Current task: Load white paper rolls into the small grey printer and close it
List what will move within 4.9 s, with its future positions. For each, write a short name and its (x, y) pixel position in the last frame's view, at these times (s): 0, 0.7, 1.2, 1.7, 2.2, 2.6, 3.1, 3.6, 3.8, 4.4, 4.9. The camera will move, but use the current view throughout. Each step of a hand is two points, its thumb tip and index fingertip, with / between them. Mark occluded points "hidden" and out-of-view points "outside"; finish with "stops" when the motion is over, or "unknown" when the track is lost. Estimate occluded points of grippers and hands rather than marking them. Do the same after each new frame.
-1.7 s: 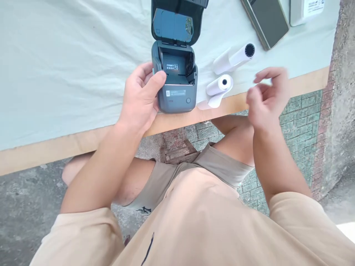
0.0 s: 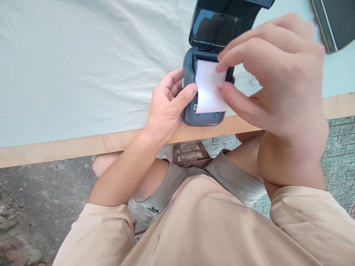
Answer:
small grey printer: (206, 81) (209, 81) (208, 86) (207, 86) (208, 88) (205, 81) (205, 80) (212, 82) (209, 80) (211, 82) (210, 84)
white paper roll with small core: (211, 78) (208, 83) (207, 110) (208, 108) (208, 114) (208, 82) (208, 83) (214, 86) (256, 68) (262, 108) (262, 108)
white paper roll with wide black core: (298, 63) (298, 63) (298, 63) (298, 63) (298, 63) (298, 63) (298, 63) (298, 63) (298, 63) (298, 63) (345, 80)
left hand: (198, 88)/(194, 69) (197, 108)/(189, 70) (195, 113)/(189, 71) (198, 90)/(190, 72) (182, 75)/(184, 74) (183, 76)/(182, 72) (198, 87)/(185, 71) (205, 84)/(193, 71) (205, 81)/(195, 70) (204, 81)/(195, 71) (204, 85)/(194, 73)
right hand: (216, 92)/(213, 78) (260, 42)/outside (208, 81)/(219, 42) (203, 86)/(218, 45) (213, 102)/(208, 46) (293, 35)/(279, 18) (221, 63)/(217, 55) (222, 86)/(222, 85) (252, 91)/(249, 74) (278, 96)/(304, 64) (300, 110)/(333, 53)

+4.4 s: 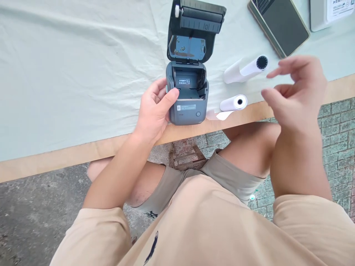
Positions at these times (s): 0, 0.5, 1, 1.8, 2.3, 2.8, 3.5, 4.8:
white paper roll with wide black core: (251, 68) (270, 77) (190, 88) (189, 90) (190, 111) (192, 110) (188, 88) (267, 20)
left hand: (180, 87)/(175, 79) (180, 89)/(175, 82) (176, 88)/(173, 82) (184, 110)/(173, 82) (183, 98)/(173, 83) (166, 77)/(171, 81) (166, 80)/(167, 80) (176, 88)/(171, 79)
right hand: (249, 95)/(262, 68) (248, 101)/(260, 59) (192, 89)/(189, 79) (215, 33)/outside (193, 93)/(183, 70) (195, 96)/(183, 71) (208, 42)/(206, 16) (245, 47)/(266, 22)

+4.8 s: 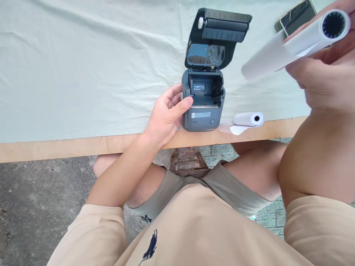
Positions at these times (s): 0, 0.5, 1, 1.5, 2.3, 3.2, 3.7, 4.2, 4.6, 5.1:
small grey printer: (203, 93) (205, 91) (204, 92) (203, 93) (204, 92) (205, 93) (205, 98) (204, 99) (202, 99) (203, 101)
white paper roll with small core: (247, 120) (247, 120) (258, 118) (208, 88) (206, 92) (206, 94) (205, 117) (206, 117) (204, 118) (204, 124)
white paper roll with wide black core: (305, 43) (268, 77) stops
left hand: (198, 97)/(191, 86) (197, 89)/(194, 86) (197, 92)/(193, 87) (195, 97)/(191, 86) (203, 117)/(194, 85) (204, 114)/(194, 85) (203, 117)/(193, 86) (197, 109)/(194, 87) (183, 88)/(188, 88) (183, 87)/(192, 96)
right hand: (274, 66)/(300, 43) (259, 124)/(258, 108) (248, 136)/(243, 123) (201, 94)/(203, 82) (205, 113)/(205, 105) (232, 93)/(230, 73) (211, 79)/(200, 66) (198, 98)/(191, 71) (201, 98)/(189, 67) (204, 107)/(188, 70)

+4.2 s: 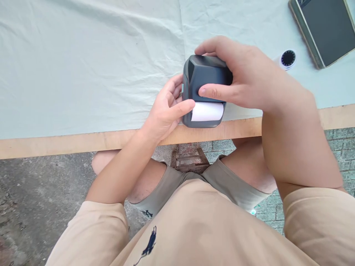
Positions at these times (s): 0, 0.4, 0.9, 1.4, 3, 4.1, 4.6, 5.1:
small grey printer: (205, 91) (203, 91) (204, 94) (203, 85) (201, 80) (201, 80) (200, 81) (195, 83)
white paper roll with small core: (207, 112) (206, 113) (205, 119) (207, 87) hidden (326, 81) stops
white paper roll with wide black core: (285, 61) (285, 61) (285, 61) (285, 61) (285, 61) (282, 63) hidden (199, 58)
left hand: (197, 101)/(194, 78) (182, 79)/(188, 79) (183, 78)/(192, 88) (183, 77)/(191, 83) (194, 87)/(195, 80) (190, 88)/(197, 76) (194, 89)/(190, 84) (194, 91)/(190, 81)
right hand: (199, 90)/(191, 60) (201, 90)/(188, 55) (205, 100)/(187, 58) unknown

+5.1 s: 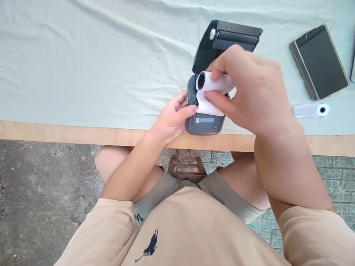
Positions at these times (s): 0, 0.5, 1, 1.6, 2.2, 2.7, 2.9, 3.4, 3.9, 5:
small grey printer: (206, 98) (206, 99) (206, 97) (211, 100) (210, 104) (209, 101) (210, 102) (210, 98) (210, 97) (214, 98)
white paper roll with wide black core: (214, 83) (220, 92) (212, 98) (211, 104) (210, 123) (208, 120) (208, 123) (211, 101) (209, 100) (282, 91)
left hand: (204, 104)/(201, 95) (203, 105)/(202, 94) (204, 105)/(202, 93) (209, 123)/(202, 93) (210, 120)/(202, 93) (189, 87)/(200, 94) (189, 87)/(200, 95) (192, 86)/(203, 93) (202, 95)/(203, 92) (209, 95)/(206, 93)
right hand: (214, 93)/(216, 82) (216, 101)/(219, 92) (206, 107)/(213, 106) (244, 69)/(242, 28) (215, 100)/(219, 75) (216, 96)/(215, 69) (220, 110)/(215, 65) unknown

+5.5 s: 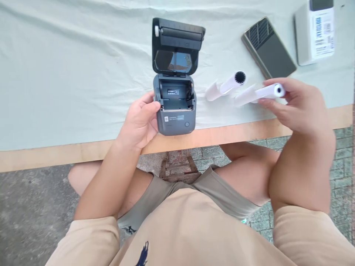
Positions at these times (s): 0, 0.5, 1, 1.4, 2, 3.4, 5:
white paper roll with small core: (268, 92) (179, 104) (169, 97) (174, 102) (175, 127) (171, 94) hidden
left hand: (162, 93)/(168, 93) (165, 100)/(165, 96) (163, 103)/(166, 97) (173, 120)/(168, 93) (173, 128)/(167, 94) (148, 87)/(160, 93) (161, 96)/(167, 96)
right hand: (256, 98)/(259, 83) (178, 111)/(165, 98) (171, 113)/(173, 110) (186, 103)/(184, 76) (180, 100)/(181, 68) unknown

